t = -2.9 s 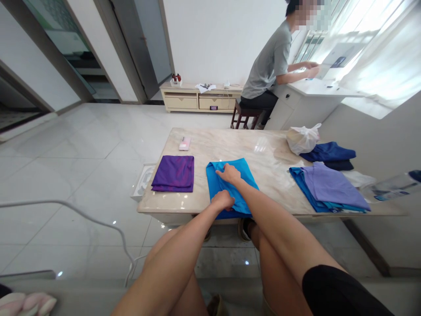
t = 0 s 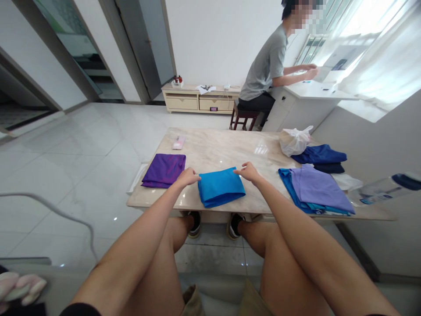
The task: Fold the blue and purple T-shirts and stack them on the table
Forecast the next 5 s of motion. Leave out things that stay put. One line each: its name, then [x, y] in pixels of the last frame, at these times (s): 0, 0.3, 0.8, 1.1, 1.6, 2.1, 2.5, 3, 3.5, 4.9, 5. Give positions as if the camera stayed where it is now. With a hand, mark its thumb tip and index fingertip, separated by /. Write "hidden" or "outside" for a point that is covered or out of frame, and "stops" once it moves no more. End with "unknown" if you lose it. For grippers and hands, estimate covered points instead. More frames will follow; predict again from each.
bright blue T-shirt: [221, 187] [221, 188] [223, 181] [211, 133] [158, 169] stops
lavender printed T-shirt: [319, 187] [319, 187] [319, 187] [319, 187] [319, 187] [319, 187] [319, 187] [316, 181] [302, 151] [225, 178] [224, 176]
left hand: [203, 179]/[198, 175] [203, 188]/[202, 185] [182, 160]/[182, 161] [143, 159]/[146, 159] [133, 164]/[133, 162] [188, 172]/[192, 170] [236, 180]/[234, 180] [248, 177]/[243, 178] [234, 173]/[233, 167] [231, 166]/[224, 173] [226, 160]/[220, 168]
right hand: [234, 170]/[241, 167] [231, 186]/[238, 182] [228, 170]/[230, 168] [205, 130]/[209, 118] [159, 190]/[164, 183] [233, 192]/[237, 192] [310, 202]/[307, 198] [308, 192]/[310, 191] [310, 128]/[302, 128] [248, 149]/[246, 151] [249, 151]/[249, 147]

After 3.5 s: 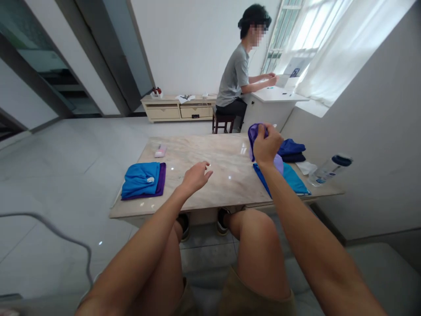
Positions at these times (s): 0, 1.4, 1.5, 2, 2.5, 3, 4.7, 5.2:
lavender printed T-shirt: [262, 147] [204, 178] [203, 176] [190, 182] [194, 183] [195, 182] [199, 151] [209, 180]
left hand: [210, 172]/[209, 167] [204, 166]/[200, 173] [200, 161]/[196, 169] [192, 158]/[189, 164] [206, 166]/[204, 166] [202, 166]/[199, 169] [128, 156]/[132, 150] [176, 209]/[180, 206]
right hand: [261, 127]/[257, 128] [220, 149]/[220, 152] [221, 151]/[222, 148] [209, 160]/[209, 164] [199, 163]/[203, 170] [204, 162]/[205, 166] [268, 131]/[260, 137] unknown

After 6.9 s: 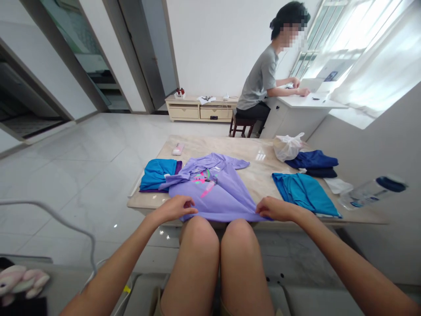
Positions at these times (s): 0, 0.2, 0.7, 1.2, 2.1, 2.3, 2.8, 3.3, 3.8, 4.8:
lavender printed T-shirt: [214, 186] [216, 189] [217, 180] [222, 187] [221, 187] [222, 192] [223, 199] [223, 185] [222, 184] [225, 189]
left hand: [195, 203]/[194, 203] [200, 196]/[199, 192] [202, 170]/[199, 162] [198, 197]/[196, 193] [204, 166]/[202, 159] [198, 178]/[194, 170] [196, 194]/[196, 187] [200, 160]/[197, 155] [197, 196]/[196, 187] [216, 207]/[216, 199]
right hand: [258, 208]/[252, 210] [250, 199]/[247, 195] [235, 172]/[241, 165] [244, 202]/[252, 199] [241, 167]/[249, 162] [250, 180]/[258, 177] [252, 196]/[254, 191] [245, 161]/[249, 156] [244, 203]/[250, 193] [258, 172]/[264, 172]

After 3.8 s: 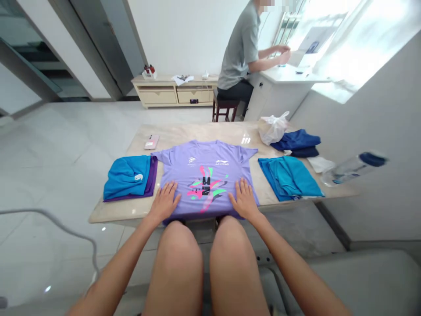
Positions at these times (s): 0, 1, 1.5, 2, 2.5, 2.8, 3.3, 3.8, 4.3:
lavender printed T-shirt: [206, 178] [210, 182] [209, 181] [211, 181] [205, 181] [204, 181] [204, 181] [202, 185] [210, 190]
left hand: [178, 197]/[177, 186] [199, 208]/[199, 199] [212, 209]/[208, 204] [200, 211]/[199, 207] [199, 209]/[197, 204] [185, 197]/[182, 184] [186, 196]/[182, 193] [183, 196]/[177, 195] [173, 182]/[171, 175]
right hand: [231, 195]/[237, 183] [243, 159]/[249, 159] [255, 170]/[257, 169] [257, 151]/[255, 152] [224, 169]/[225, 162] [218, 179]/[213, 175] [221, 167]/[222, 158] [217, 177]/[220, 173] [235, 181]/[240, 181]

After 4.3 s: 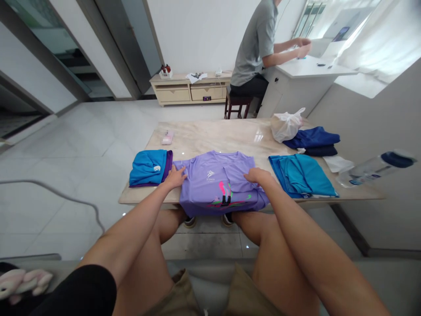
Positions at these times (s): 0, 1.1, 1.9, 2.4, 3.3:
left hand: [187, 174]/[185, 168] [202, 176]/[205, 172] [202, 189]/[203, 190] [201, 188]/[202, 189] [204, 193]/[208, 182]
right hand: [244, 176]/[249, 176] [244, 170]/[245, 170] [224, 177]/[227, 178] [223, 178]/[226, 180] [245, 181]/[244, 179]

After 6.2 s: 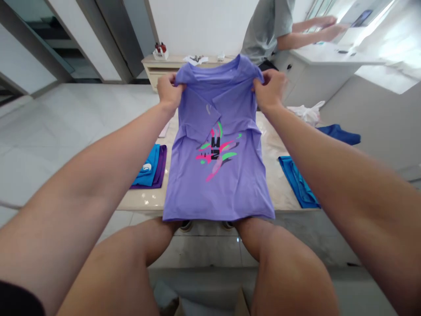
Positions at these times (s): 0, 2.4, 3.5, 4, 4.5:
lavender printed T-shirt: [217, 145] [205, 164] [208, 186] [209, 184] [203, 182]
left hand: [186, 85]/[183, 89] [237, 178]/[232, 176] [233, 199]/[232, 199] [231, 205]/[229, 203] [205, 191]/[209, 186]
right hand: [260, 77]/[253, 87] [230, 168]/[225, 164] unknown

